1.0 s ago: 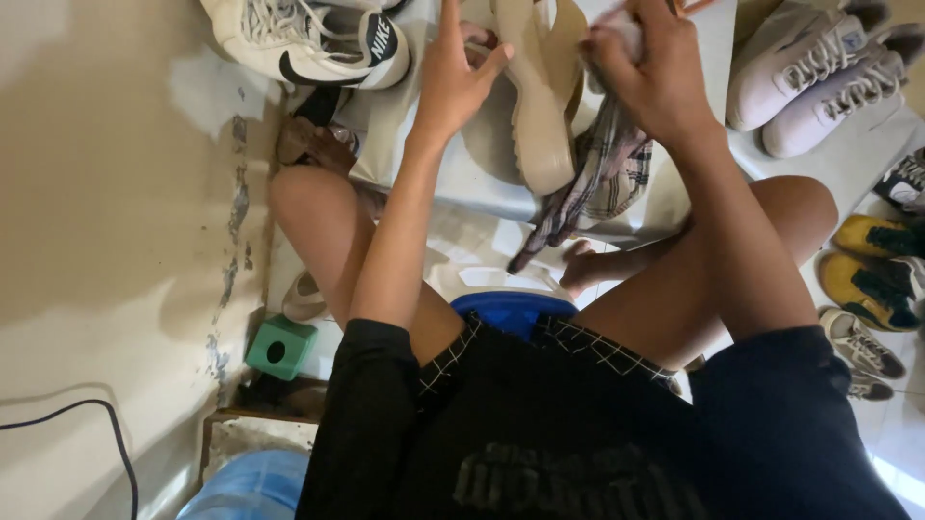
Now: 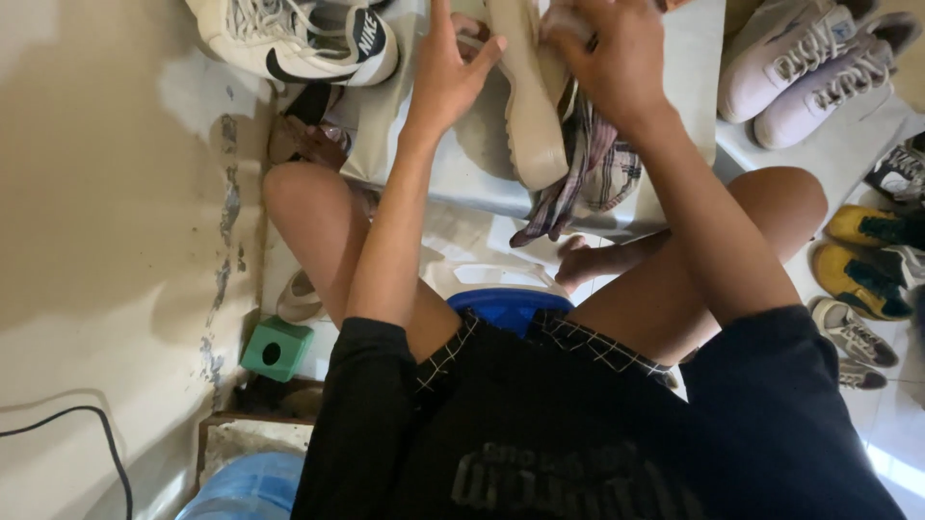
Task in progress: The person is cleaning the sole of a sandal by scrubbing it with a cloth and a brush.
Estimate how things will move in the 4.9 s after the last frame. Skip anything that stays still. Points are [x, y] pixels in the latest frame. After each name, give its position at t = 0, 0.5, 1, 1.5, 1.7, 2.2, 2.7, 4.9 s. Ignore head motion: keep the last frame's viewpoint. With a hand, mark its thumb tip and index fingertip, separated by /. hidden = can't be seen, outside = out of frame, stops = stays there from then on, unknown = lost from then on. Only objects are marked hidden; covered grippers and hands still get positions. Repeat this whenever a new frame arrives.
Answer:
beige wedge sandal: [529, 77] [530, 74] [533, 79] [544, 75] [540, 76] [532, 77] [503, 78] [537, 67]
plaid cloth: [597, 154] [597, 152] [596, 152] [589, 172] [580, 189] [601, 154] [589, 175] [599, 129]
left hand: [505, 37]/outside [498, 39]/outside [505, 37]/outside [511, 35]/outside [507, 35]/outside [493, 36]/outside [448, 53]/[429, 24] [516, 61]/[503, 73]

